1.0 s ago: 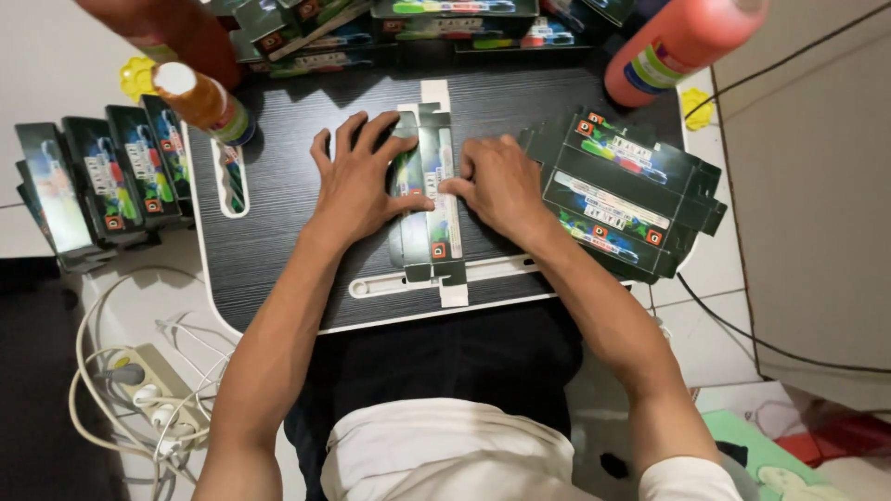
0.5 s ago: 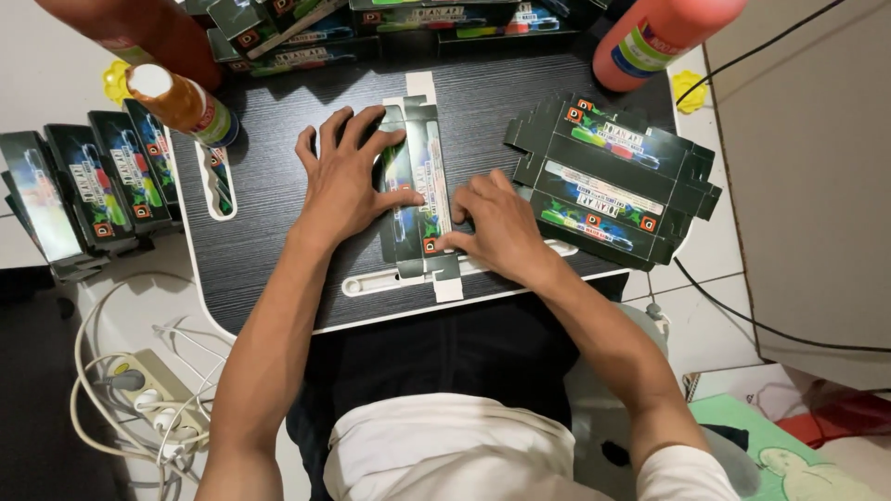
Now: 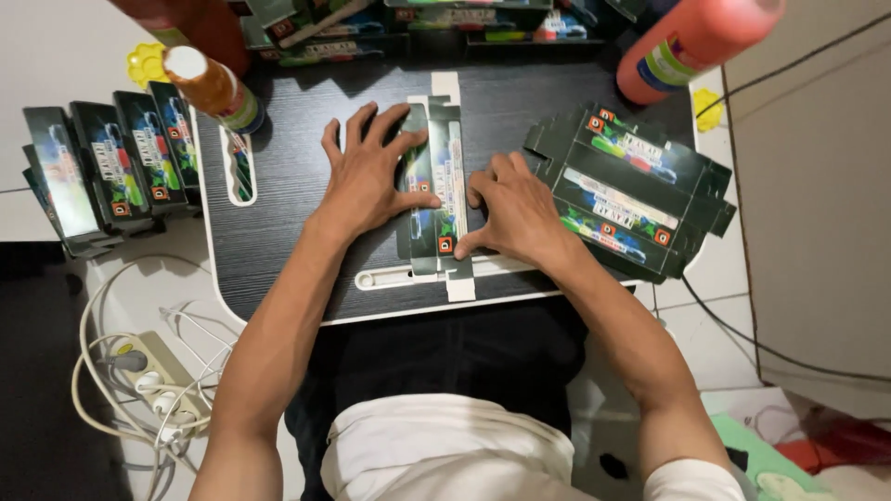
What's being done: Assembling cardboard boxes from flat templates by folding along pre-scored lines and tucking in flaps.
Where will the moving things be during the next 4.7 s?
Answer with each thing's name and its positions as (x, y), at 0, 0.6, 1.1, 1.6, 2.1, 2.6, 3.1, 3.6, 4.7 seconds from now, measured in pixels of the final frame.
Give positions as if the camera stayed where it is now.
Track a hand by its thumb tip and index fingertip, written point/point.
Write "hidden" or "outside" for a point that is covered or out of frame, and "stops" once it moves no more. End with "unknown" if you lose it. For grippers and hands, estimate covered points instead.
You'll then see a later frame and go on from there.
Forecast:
dark green printed cardboard box, partly folded: (436, 186) (439, 192) (439, 190) (438, 188) (439, 186) (448, 178) (446, 177) (441, 183) (439, 166)
left hand: (441, 209)/(426, 139) (440, 209)/(426, 141) (439, 215)/(427, 140) (440, 214)/(427, 137) (442, 214)/(427, 137) (449, 208)/(431, 133) (447, 206)/(430, 131) (445, 204)/(414, 104) (414, 137)/(380, 74)
right hand: (456, 260)/(480, 207) (458, 205)/(480, 159) (456, 146)/(483, 128) (451, 173)/(471, 140) (468, 240)/(461, 163) (472, 180)/(487, 130) (461, 134)/(486, 111) (449, 117)/(479, 111) (454, 111)/(433, 87)

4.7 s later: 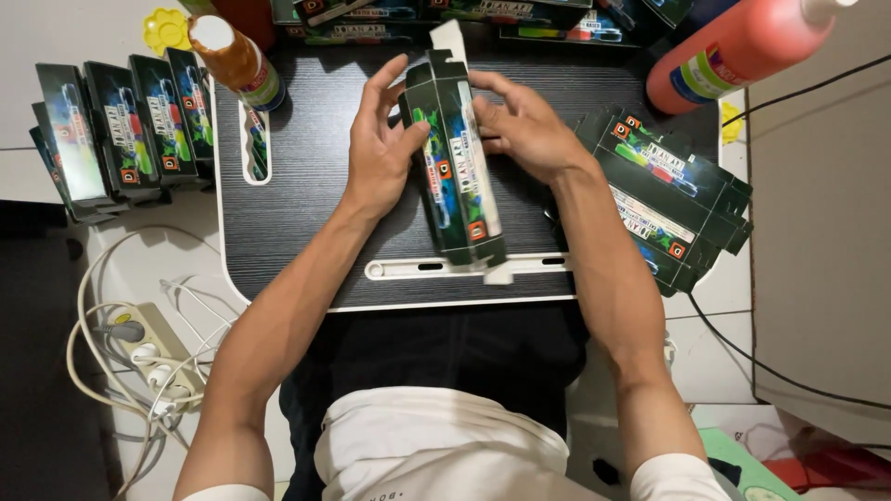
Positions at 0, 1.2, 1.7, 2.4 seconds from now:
left hand: (432, 129)/(405, 61) (450, 159)/(442, 108) (469, 219)/(461, 120) (471, 220)/(460, 120)
right hand: (476, 106)/(454, 81) (467, 128)/(483, 117) (485, 103)/(504, 109) (475, 157)/(516, 162)

